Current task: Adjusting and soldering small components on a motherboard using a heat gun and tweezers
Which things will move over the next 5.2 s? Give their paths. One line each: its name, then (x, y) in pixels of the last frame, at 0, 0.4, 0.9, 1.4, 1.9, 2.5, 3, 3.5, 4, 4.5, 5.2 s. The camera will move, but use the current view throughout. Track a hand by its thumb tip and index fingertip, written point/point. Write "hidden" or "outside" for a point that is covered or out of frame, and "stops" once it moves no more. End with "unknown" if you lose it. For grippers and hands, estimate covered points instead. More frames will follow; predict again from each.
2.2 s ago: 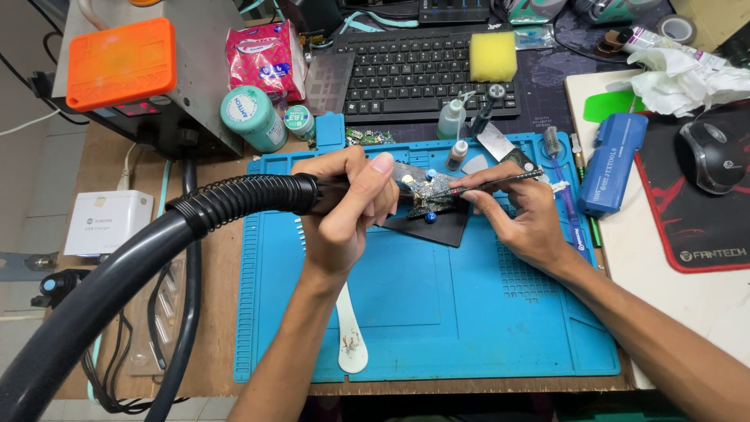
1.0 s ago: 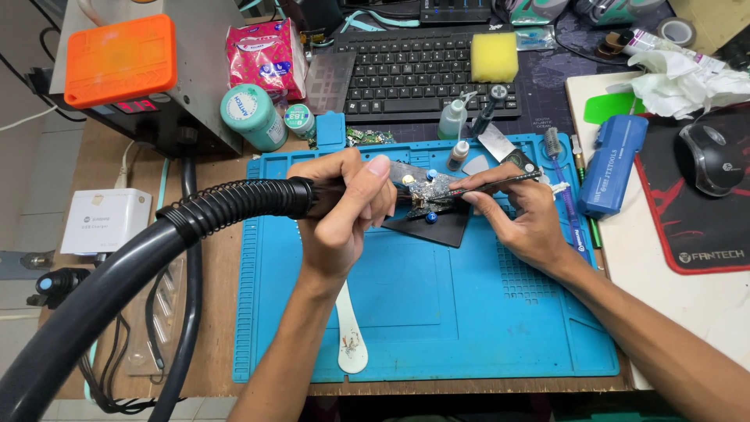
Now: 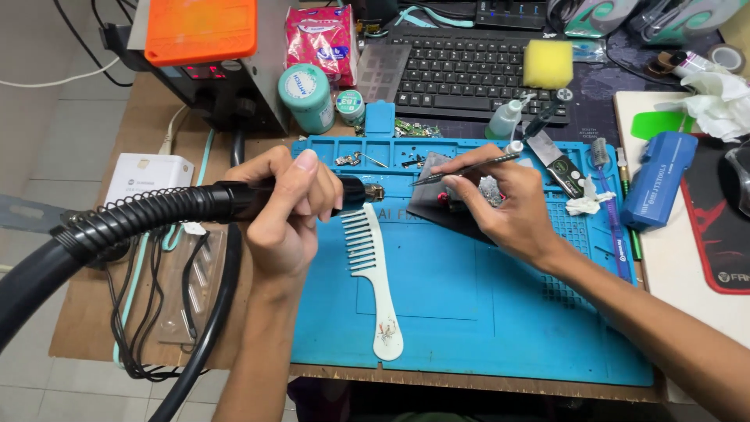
black heat gun with hose: (255, 199) (193, 215) (199, 211) (274, 196) (379, 146) (357, 135) (363, 148) (368, 152) stops
black tweezers: (466, 169) (392, 165) (426, 150) (660, 112) (579, 157) (559, 173) (535, 210) (526, 215) stops
small amber dropper bottle with white tip: (511, 151) (511, 151) (511, 151) (511, 151) (511, 151) (543, 162) (508, 196) stops
left hand: (313, 154)/(302, 216) (237, 165)/(237, 224) (244, 165)/(242, 220) (323, 157)/(307, 206) (441, 115)/(406, 168) (415, 106)/(388, 164) (424, 121)/(395, 177) (432, 128)/(399, 183) stops
right hand: (443, 177)/(438, 168) (380, 177)/(373, 170) (406, 162)/(398, 152) (646, 113)/(617, 109) (535, 163)/(540, 145) (518, 175)/(536, 154) (515, 206)/(506, 180) (506, 211)/(499, 187) stops

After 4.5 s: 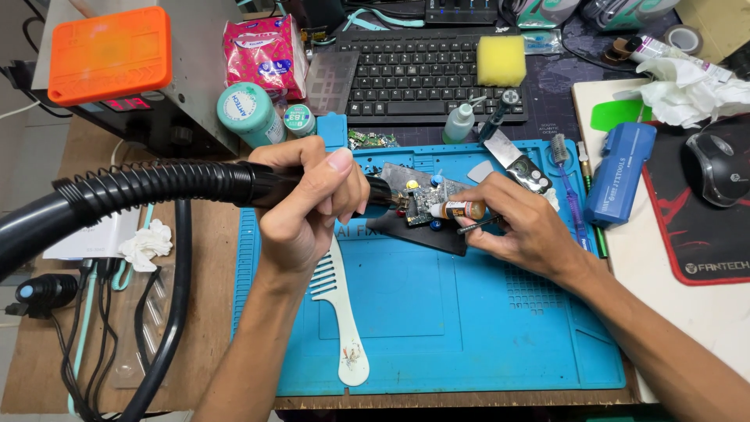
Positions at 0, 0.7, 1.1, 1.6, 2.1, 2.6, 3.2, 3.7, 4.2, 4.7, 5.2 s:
black heat gun with hose: (282, 188) (285, 187) (290, 188) (306, 186) (319, 184) (324, 188) (328, 195) (334, 197) (321, 205) (256, 281) (266, 248)
black tweezers: (483, 223) (483, 223) (495, 219) (527, 177) (498, 170) (571, 166) (507, 182) (507, 185) (521, 177) (514, 183) (502, 184)
small amber dropper bottle with white tip: (459, 210) (459, 209) (471, 201) (494, 161) (473, 157) stops
left hand: (348, 155)/(322, 213) (351, 156)/(325, 213) (358, 160)/(329, 216) (371, 156)/(342, 214) (383, 155)/(353, 213) (388, 163)/(351, 212) (394, 166)/(358, 225) (398, 170)/(362, 227) (388, 173)/(354, 234) (312, 251)/(288, 305) (324, 218)/(299, 272)
right hand: (460, 219)/(452, 197) (458, 219)/(452, 197) (471, 212)/(465, 187) (494, 175)/(501, 150) (472, 163)/(476, 152) (568, 171)/(527, 146) (486, 190)/(482, 175) (490, 193)/(483, 175) (508, 182)/(501, 170) (499, 189)/(492, 178) (488, 194)/(482, 179)

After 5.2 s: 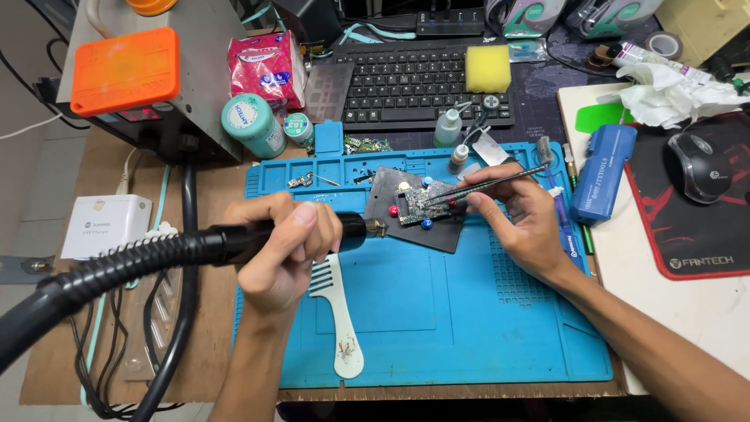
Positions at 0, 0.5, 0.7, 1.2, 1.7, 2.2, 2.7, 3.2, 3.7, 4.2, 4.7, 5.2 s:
black heat gun with hose: (260, 240) (349, 169) (347, 172) (344, 176) (345, 182) (348, 183) (342, 181) stops
black tweezers: (486, 184) (475, 190) (475, 191) (472, 192) (473, 192) (472, 192) stops
left hand: (313, 213)/(291, 263) (415, 154)/(372, 202) (412, 154)/(369, 206) (411, 160)/(368, 209) (412, 163)/(371, 214) (415, 167)/(371, 215) (408, 160)/(368, 212) stops
right hand: (473, 194)/(468, 180) (464, 199)/(459, 185) (460, 202)/(455, 187) (459, 202)/(454, 188) (461, 203)/(456, 186) (460, 202)/(455, 186) (455, 203)/(452, 189) stops

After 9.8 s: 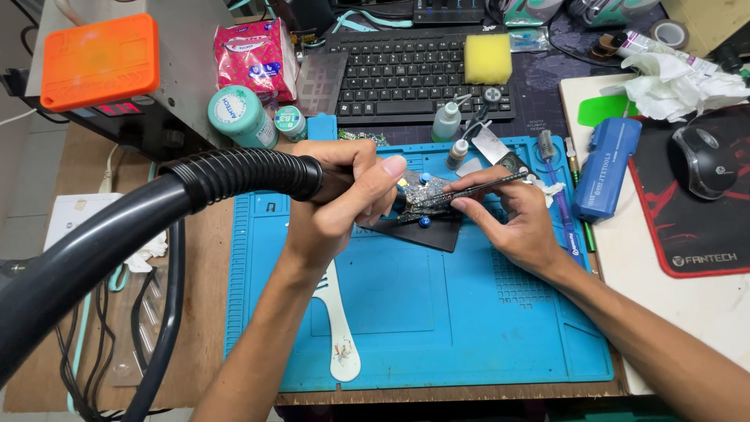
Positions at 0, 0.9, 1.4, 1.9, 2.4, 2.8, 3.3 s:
black heat gun with hose: (332, 184) (334, 185) (330, 185) (233, 195) (88, 281) (53, 303) (32, 346)
black tweezers: (469, 189) (467, 191) (467, 191) (472, 186) (369, 185) (350, 184) (333, 165)
left hand: (404, 161)/(362, 215) (404, 163)/(362, 216) (400, 161)/(361, 215) (299, 158)/(268, 216) (148, 235)/(132, 292) (109, 261)/(106, 307) (73, 302)/(79, 346)
right hand: (455, 201)/(452, 186) (454, 201)/(450, 186) (455, 203)/(450, 188) (457, 196)/(455, 185) (356, 195)/(359, 199) (338, 197)/(345, 201) (331, 151)/(323, 162)

